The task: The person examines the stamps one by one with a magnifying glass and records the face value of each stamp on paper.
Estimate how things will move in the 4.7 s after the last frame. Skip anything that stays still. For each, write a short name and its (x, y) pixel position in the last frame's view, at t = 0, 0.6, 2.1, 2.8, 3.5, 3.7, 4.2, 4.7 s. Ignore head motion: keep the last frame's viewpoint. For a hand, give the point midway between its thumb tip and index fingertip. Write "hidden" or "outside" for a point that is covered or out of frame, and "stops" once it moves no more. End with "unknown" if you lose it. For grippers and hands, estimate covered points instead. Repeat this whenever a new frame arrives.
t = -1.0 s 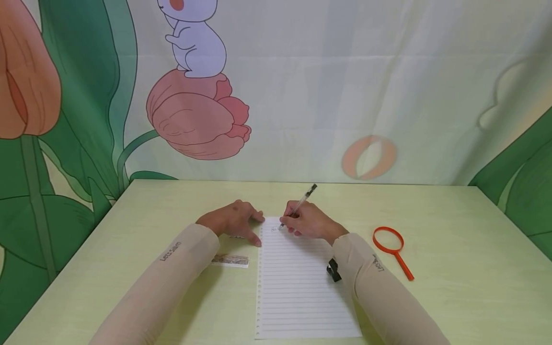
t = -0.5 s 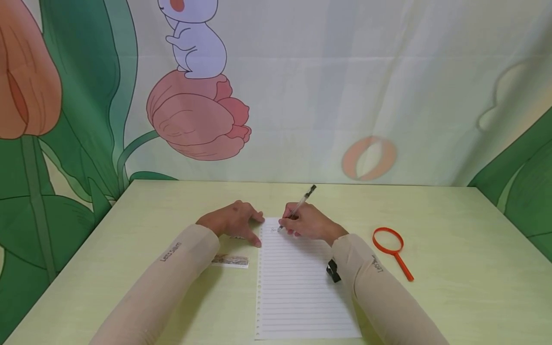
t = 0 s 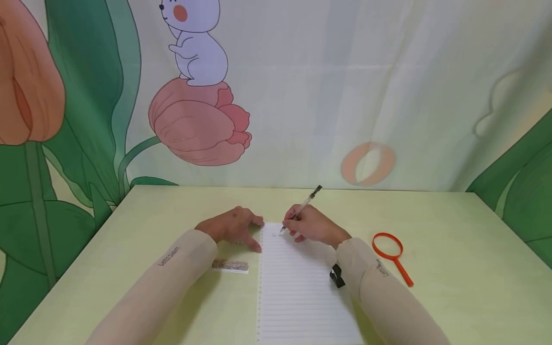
black and clear pen: (301, 209) (328, 208) (380, 275) (376, 279) (373, 273) stops
left hand: (265, 231) (264, 230) (252, 241) (245, 247) (238, 236) stops
right hand: (284, 219) (310, 220) (357, 274) (359, 277) (379, 268) (385, 266) (393, 265) (394, 271)

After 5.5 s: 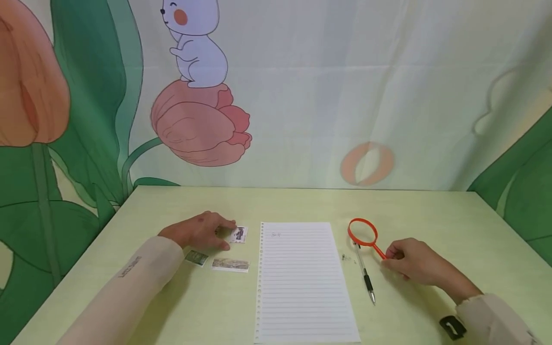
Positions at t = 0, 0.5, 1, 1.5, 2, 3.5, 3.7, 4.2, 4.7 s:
orange magnifying glass: (370, 241) (348, 239) (320, 237) (290, 235) (266, 239) (246, 247) stops
right hand: (376, 258) (358, 253) (335, 249) (309, 246) (289, 247) (270, 249) stops

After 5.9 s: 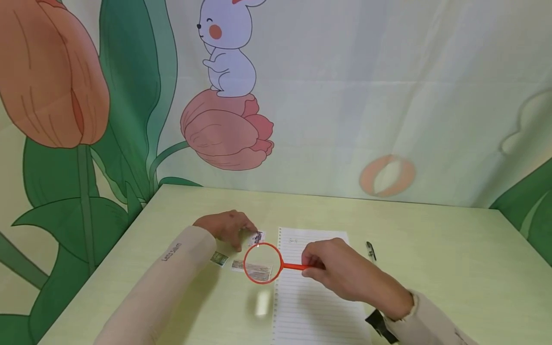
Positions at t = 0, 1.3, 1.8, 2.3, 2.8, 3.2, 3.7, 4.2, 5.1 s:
orange magnifying glass: (277, 265) (286, 272) (286, 271) (284, 271) (282, 271) (280, 271) (285, 272) (289, 270) (283, 264)
right hand: (301, 266) (313, 273) (313, 272) (312, 271) (311, 272) (309, 271) (313, 272) (315, 271) (309, 266)

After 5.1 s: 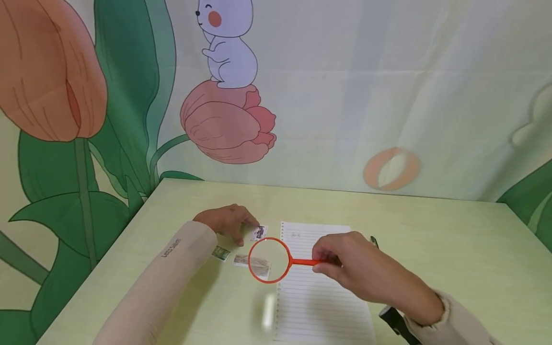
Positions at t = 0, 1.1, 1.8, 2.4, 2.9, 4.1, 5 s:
orange magnifying glass: (285, 261) (272, 254) (269, 249) (270, 251) (270, 251) (297, 251) (354, 257)
right hand: (313, 263) (297, 255) (292, 250) (292, 252) (292, 252) (318, 253) (368, 263)

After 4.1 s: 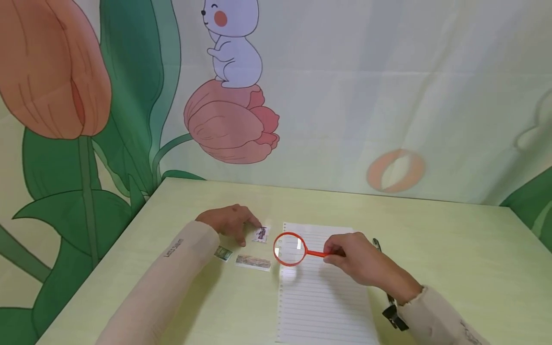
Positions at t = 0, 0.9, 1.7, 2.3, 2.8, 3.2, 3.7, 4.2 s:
orange magnifying glass: (302, 251) (362, 260) (410, 271) (425, 274) (428, 275) (431, 279) (440, 274) (440, 274)
left hand: (255, 231) (255, 231) (255, 231) (255, 231) (257, 232) (261, 228) (280, 226) (287, 230)
right hand: (321, 254) (371, 264) (409, 274) (423, 279) (423, 283) (414, 287) (411, 281) (390, 282)

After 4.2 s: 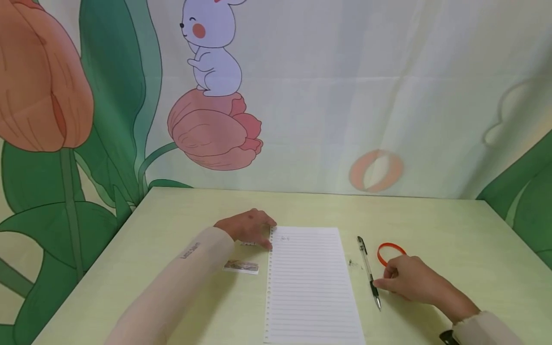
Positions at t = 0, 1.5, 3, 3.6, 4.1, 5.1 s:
black and clear pen: (369, 271) (351, 226) (341, 207) (340, 211) (340, 213) (337, 216)
right hand: (373, 278) (344, 239) (320, 220) (318, 221) (317, 224) (316, 226)

